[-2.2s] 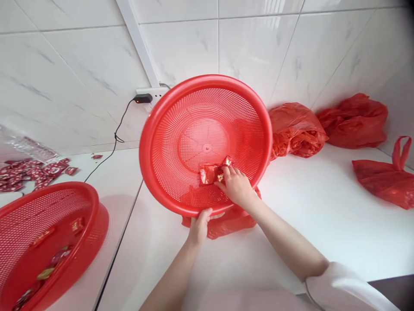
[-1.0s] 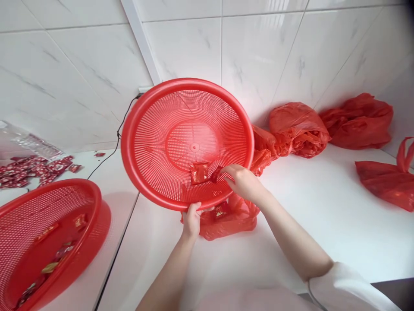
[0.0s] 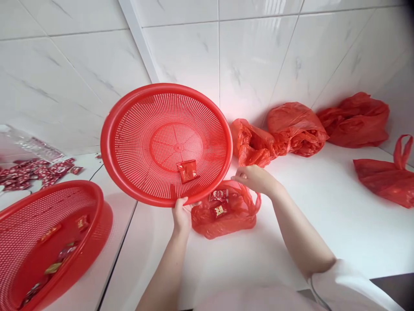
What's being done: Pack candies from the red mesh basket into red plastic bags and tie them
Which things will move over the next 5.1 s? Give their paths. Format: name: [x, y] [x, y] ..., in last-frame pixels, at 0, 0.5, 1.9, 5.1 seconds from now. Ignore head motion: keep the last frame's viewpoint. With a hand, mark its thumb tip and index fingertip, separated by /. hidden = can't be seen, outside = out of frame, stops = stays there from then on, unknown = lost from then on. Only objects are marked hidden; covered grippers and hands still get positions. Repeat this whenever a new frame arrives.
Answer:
red mesh basket: [167, 145] [215, 144] [144, 144] [3, 269]
square red snack packet: [188, 170] [215, 176] [220, 183] hidden
left hand: [187, 196]/[188, 193] [213, 205]/[214, 196] [178, 194]/[180, 189] [190, 211]/[179, 217]
right hand: [232, 178]/[239, 182] [213, 189]/[214, 170] [217, 192]/[213, 188] [192, 226]/[184, 226]

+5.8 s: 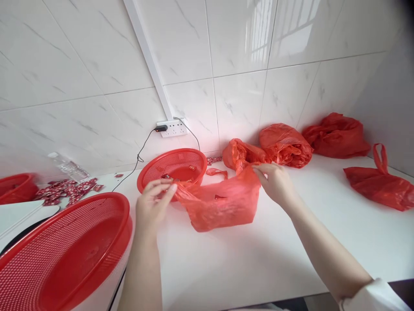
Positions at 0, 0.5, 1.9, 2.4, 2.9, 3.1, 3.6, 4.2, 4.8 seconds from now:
red plastic bag: [221, 204] [210, 191] [206, 205] [215, 205] [218, 203] [218, 212] [216, 204] [230, 203] [244, 220]
left hand: [177, 189]/[176, 189] [202, 181]/[169, 149] [199, 172]/[211, 169] [208, 179]/[217, 179] [201, 183]/[211, 197] [202, 182]/[207, 198] [199, 178]/[201, 196] [200, 182]/[195, 198] [215, 194]/[214, 197]
right hand: [256, 170]/[249, 171] [231, 175]/[241, 143] [226, 198]/[226, 197] [221, 192]/[215, 164] [220, 200]/[217, 191] [221, 186]/[225, 186] [235, 168]/[237, 176] [263, 160]/[266, 171] [258, 208]/[251, 213]

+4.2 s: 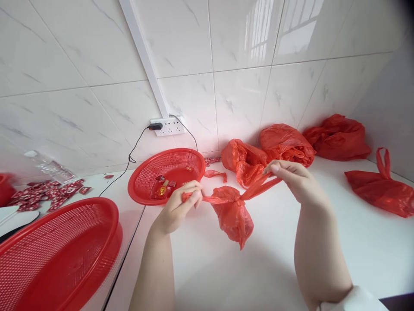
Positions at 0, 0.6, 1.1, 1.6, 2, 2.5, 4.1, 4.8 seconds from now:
red plastic bag: [233, 214] [243, 227] [365, 194] stops
red plastic bag: [248, 173] [248, 173] [248, 173] [248, 173] [247, 174] [227, 182] [236, 222] [225, 222]
left hand: [200, 191]/[194, 209] [217, 205]/[215, 206] [218, 205]/[217, 209] [218, 205]/[218, 210] [217, 203]/[216, 207] [226, 189]/[222, 181] [219, 223]/[216, 218] [214, 234]/[214, 219]
right hand: [271, 167]/[274, 179] [261, 217]/[254, 221] [282, 175]/[277, 172] [260, 180]/[256, 172] [254, 185]/[248, 173] [242, 185]/[233, 180] [257, 220]/[249, 211] [240, 213]/[229, 216]

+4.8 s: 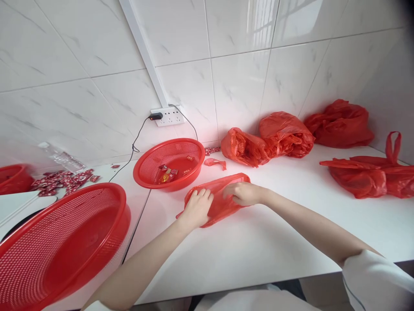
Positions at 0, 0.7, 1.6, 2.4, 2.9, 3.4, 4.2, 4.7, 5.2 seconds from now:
red mesh basket: [169, 163] [169, 163] [176, 150] [192, 153] [192, 151] [202, 150] [185, 148] [180, 148] [218, 150]
red plastic bag: [219, 199] [210, 198] [210, 192] stops
red and gold snack packet: [165, 177] [165, 177] [165, 177] [165, 177] [165, 177] [165, 177] [165, 177] [165, 177] [208, 175]
small orange-red wrapped candy: hidden hidden [202, 166] [214, 175] [213, 182] [216, 186] [221, 195] hidden hidden
small red wrapped candy: hidden hidden [194, 175] [194, 175] [194, 175] [213, 177] [220, 179] hidden hidden
left hand: [211, 215]/[212, 201] [186, 178]/[195, 185] [193, 190]/[193, 188] [200, 193]/[202, 188] [200, 192]/[204, 185] [202, 194]/[205, 188] [195, 191]/[198, 188] [194, 190]/[196, 188] [210, 199]/[210, 192]
right hand: [236, 196]/[226, 199] [229, 193]/[225, 183] [243, 173]/[241, 168] [202, 194]/[201, 180] [212, 179]/[212, 185] [210, 196]/[209, 178] [219, 174]/[219, 174] [221, 174]/[219, 175] [215, 181]/[209, 177]

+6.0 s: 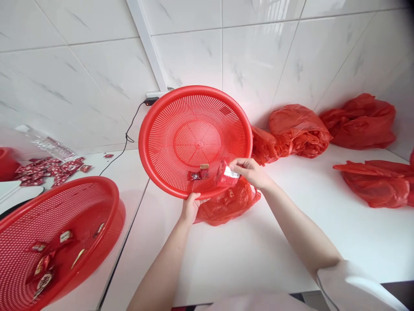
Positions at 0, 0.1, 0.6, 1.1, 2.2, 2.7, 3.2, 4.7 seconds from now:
red mesh basket: [56, 242] [56, 242] [56, 242] [56, 242] [56, 242] [56, 242] [56, 242] [176, 158]
red mesh basket: [195, 142] [190, 142] [180, 138] [221, 144] [168, 136] [178, 134] [217, 125] hidden
red and gold snack packet: [227, 175] [225, 188] [223, 194] stops
dark red wrapped candy: [194, 175] [194, 175] [194, 175] [214, 186] [219, 172] [223, 208] stops
left hand: [201, 192]/[206, 186] [200, 191]/[206, 185] [197, 190]/[200, 185] [212, 198]/[214, 187] [187, 188]/[183, 176] [188, 188]/[191, 187] [143, 194]/[128, 196] [173, 188]/[169, 184]
right hand: [229, 167]/[228, 172] [226, 180]/[224, 182] [224, 180]/[217, 182] [215, 190]/[209, 184] [220, 176]/[214, 173] [226, 165]/[223, 169] [244, 151]/[236, 156] unknown

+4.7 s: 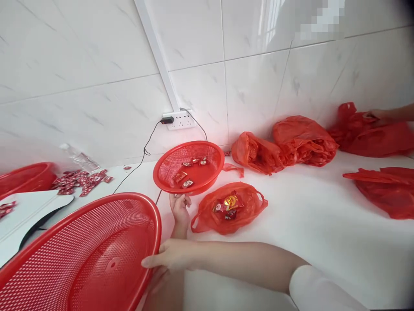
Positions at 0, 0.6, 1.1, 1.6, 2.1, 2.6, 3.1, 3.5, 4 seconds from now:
red mesh basket: hidden [71, 246] [86, 235] stops
red plastic bag: [228, 208] [228, 208] [228, 208] [231, 201] [234, 209] [229, 213] [225, 199] [228, 209] [230, 210]
left hand: [185, 195]/[181, 191] [181, 196]/[177, 193] [196, 201]/[192, 204] [188, 195]/[187, 199] [218, 179]/[205, 154] [225, 175]/[229, 183] [214, 168]/[225, 168] [223, 176]/[232, 178] [220, 174]/[232, 178]

